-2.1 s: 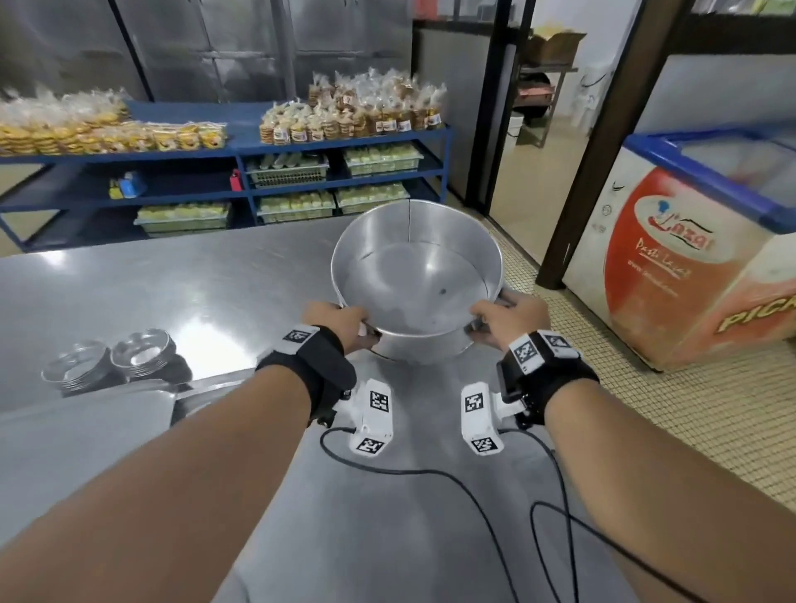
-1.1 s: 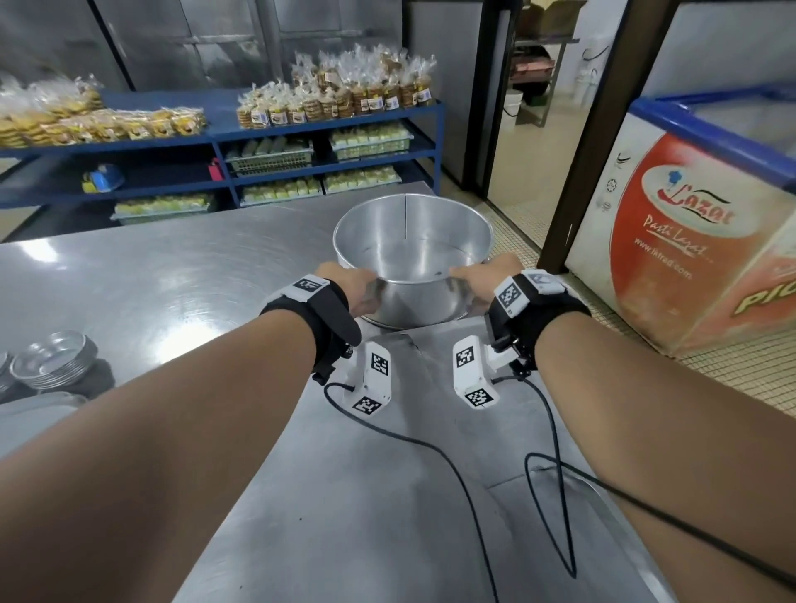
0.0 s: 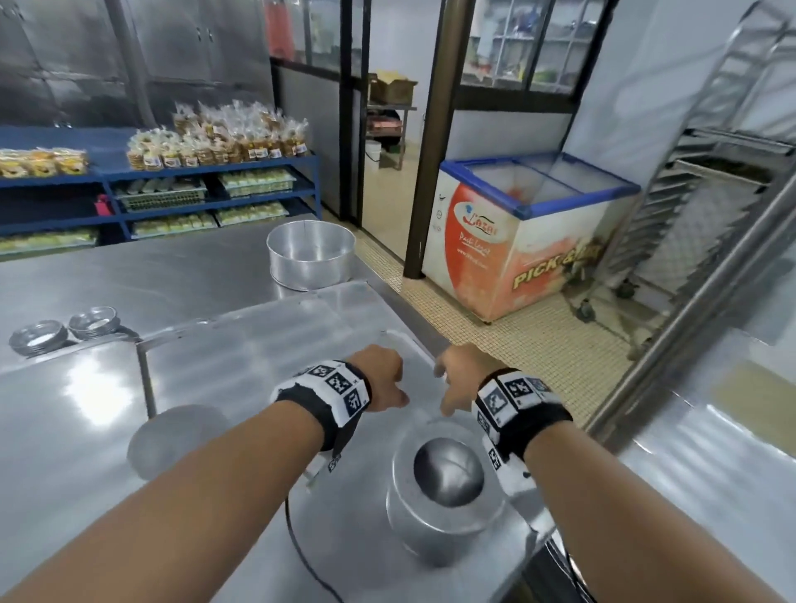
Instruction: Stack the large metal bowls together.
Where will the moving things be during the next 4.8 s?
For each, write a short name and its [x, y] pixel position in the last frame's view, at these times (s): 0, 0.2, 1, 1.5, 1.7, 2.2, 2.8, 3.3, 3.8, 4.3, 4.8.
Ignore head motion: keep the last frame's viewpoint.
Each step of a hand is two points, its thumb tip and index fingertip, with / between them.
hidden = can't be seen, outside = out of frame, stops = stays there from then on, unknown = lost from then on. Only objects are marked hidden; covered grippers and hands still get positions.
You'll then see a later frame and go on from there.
small round metal cake tin: [444, 490] [445, 498] [419, 467] [246, 505] [135, 554] outside outside outside outside outside outside
flat round metal base disc: [178, 440] [178, 440] [178, 440] [178, 440] [178, 440] [178, 440] [178, 440] [159, 445] [160, 440] [113, 446] outside
left hand: [409, 396]/[393, 377] [426, 458]/[399, 438] [396, 424]/[354, 440] [166, 493]/[155, 504] [71, 569]/[42, 535] outside outside outside outside outside outside
right hand: [446, 413]/[442, 376] [467, 467]/[471, 422] [446, 450]/[456, 415] [296, 499]/[309, 459] [217, 520]/[221, 486] [36, 588]/[61, 571] outside/[56, 591] [157, 483]/[152, 431] [159, 491]/[149, 411] [138, 416]/[101, 408] outside

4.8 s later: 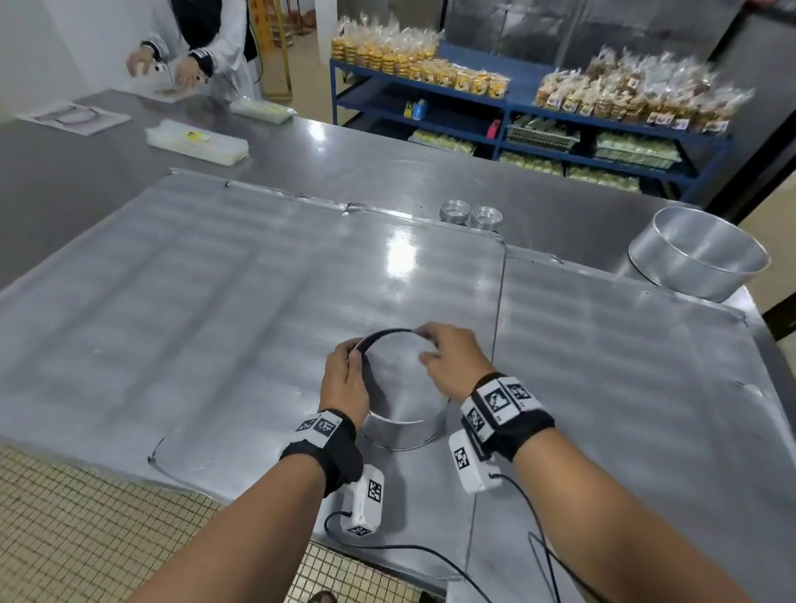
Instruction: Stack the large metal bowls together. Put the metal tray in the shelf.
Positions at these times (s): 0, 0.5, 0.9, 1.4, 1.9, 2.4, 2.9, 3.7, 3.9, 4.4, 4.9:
small round metal cake tin: [402, 389] [404, 387] [425, 366] [502, 292] [552, 219] stops
flat round metal base disc: [403, 375] [398, 392] [415, 371] [502, 285] [552, 218] [555, 223] [556, 218] hidden hidden hidden hidden
flat metal baking tray: [367, 326] [367, 326] [367, 326] [367, 326] [367, 326] [367, 326] [367, 326] [367, 326] [367, 326] [372, 350] [393, 373]
left hand: [352, 350]/[362, 343] [353, 349]/[362, 340] [375, 326]/[384, 315] [467, 297]/[462, 274] [534, 226]/[525, 215] [539, 220]/[532, 218] [530, 228]/[528, 227] [372, 364]/[374, 347] [335, 386]/[339, 353] [284, 398]/[222, 373] [293, 416]/[223, 408]
right hand: [425, 353]/[413, 332] [431, 383]/[443, 345] [457, 382]/[454, 364] [531, 314]/[545, 283] [572, 237]/[581, 218] [573, 227]/[577, 222] [554, 226]/[557, 235] [462, 382]/[473, 380] [448, 417]/[473, 407] [418, 450]/[472, 463] [445, 463]/[491, 480]

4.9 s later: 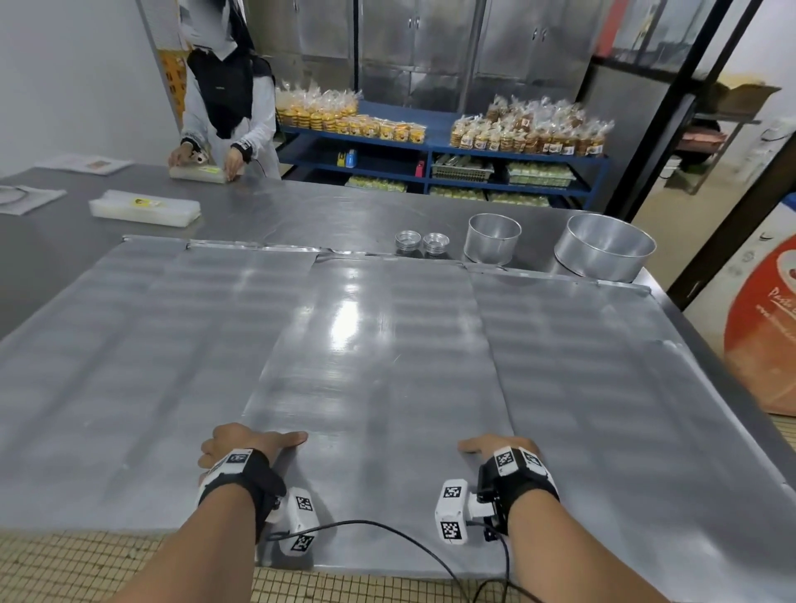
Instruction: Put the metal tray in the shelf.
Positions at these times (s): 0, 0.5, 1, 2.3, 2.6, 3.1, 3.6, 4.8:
flat metal baking tray: [388, 385] [436, 409] [488, 415] [522, 399] [521, 399] [505, 416] [493, 453] [483, 525]
left hand: [310, 436]/[236, 446] [407, 485]/[314, 497] [502, 504]/[408, 505] [540, 464]/[470, 467] [537, 467]/[470, 471] [498, 507]/[435, 508] [446, 568]/[360, 535] outside
right hand: [453, 449]/[492, 460] [569, 508]/[605, 520] [663, 530]/[699, 537] [703, 492]/[751, 493] [689, 490]/[723, 502] [704, 549]/[749, 555] outside outside

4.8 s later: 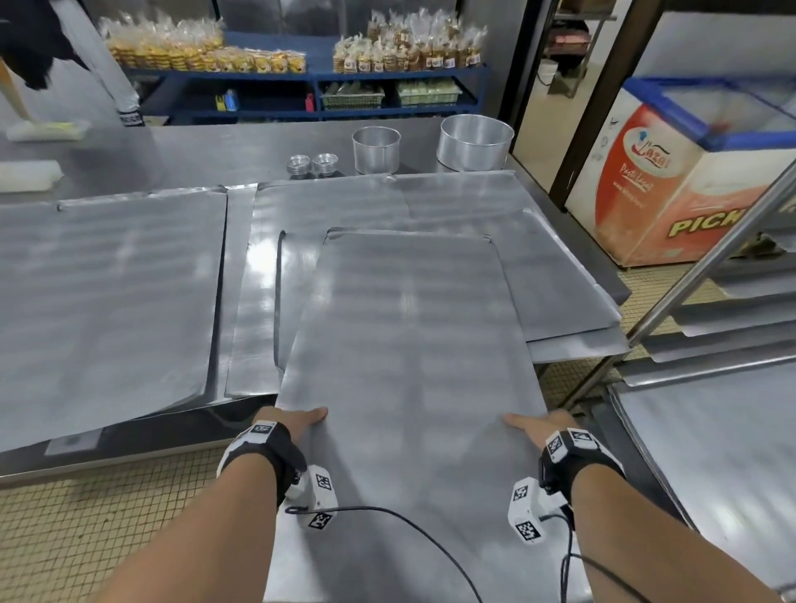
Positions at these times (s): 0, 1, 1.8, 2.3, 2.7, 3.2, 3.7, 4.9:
flat metal baking tray: [410, 385] [431, 348] [377, 340] [412, 407] [497, 468] [618, 481] [712, 483] outside
left hand: [330, 410]/[299, 428] [329, 357]/[297, 380] [338, 303]/[315, 304] [390, 345]/[372, 340] [461, 384]/[443, 372] [527, 396]/[502, 380] [577, 402]/[549, 396] [664, 376]/[625, 357]
right hand: [506, 422]/[538, 432] [507, 371]/[537, 389] [494, 420]/[519, 458] [520, 546]/[544, 598] outside outside outside outside

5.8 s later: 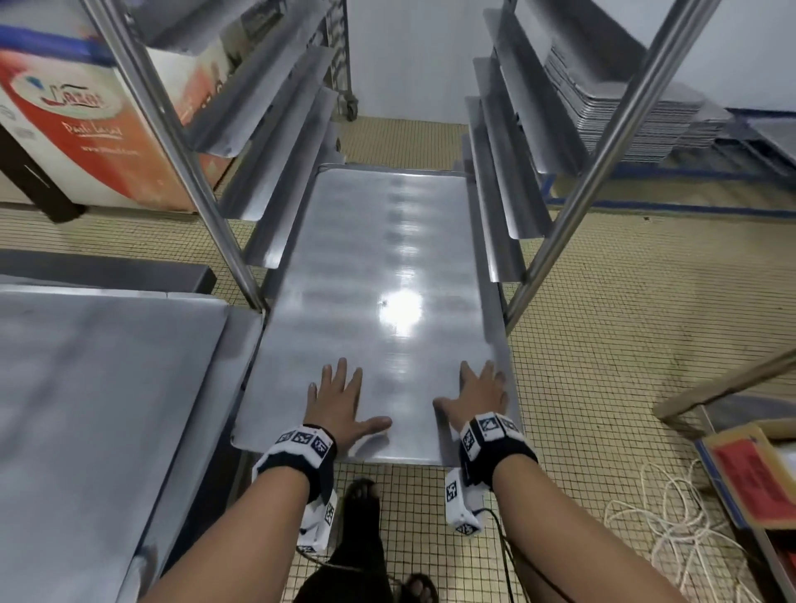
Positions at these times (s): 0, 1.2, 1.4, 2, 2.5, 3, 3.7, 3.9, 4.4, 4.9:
flat metal baking tray: [391, 298] [389, 255] [390, 241] [392, 218] [391, 209] stops
flat metal baking tray: [87, 423] [87, 423] [87, 423] [87, 423] [87, 423] [87, 423] [87, 423] [87, 423] outside outside
left hand: [392, 421]/[358, 366] [352, 381]/[363, 322] [354, 354]/[365, 299] [361, 318]/[367, 267] [364, 312]/[366, 266] [328, 375]/[323, 356] outside outside outside outside
right hand: [440, 401]/[466, 361] [442, 386]/[434, 334] [440, 360]/[434, 309] [434, 319]/[431, 274] [436, 315]/[434, 273] [401, 355]/[401, 348] [89, 579]/[107, 546] outside outside outside

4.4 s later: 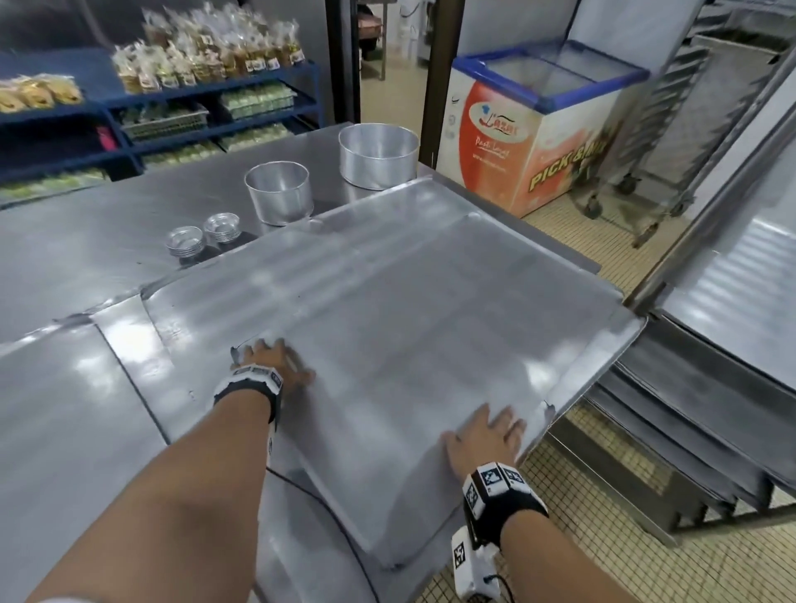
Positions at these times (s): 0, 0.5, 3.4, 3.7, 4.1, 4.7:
flat metal baking tray: [429, 348] [437, 338] outside outside outside outside
left hand: [315, 371]/[283, 349] [306, 365]/[268, 340] unknown
right hand: [454, 430]/[491, 402] [456, 438]/[480, 423] outside outside outside outside

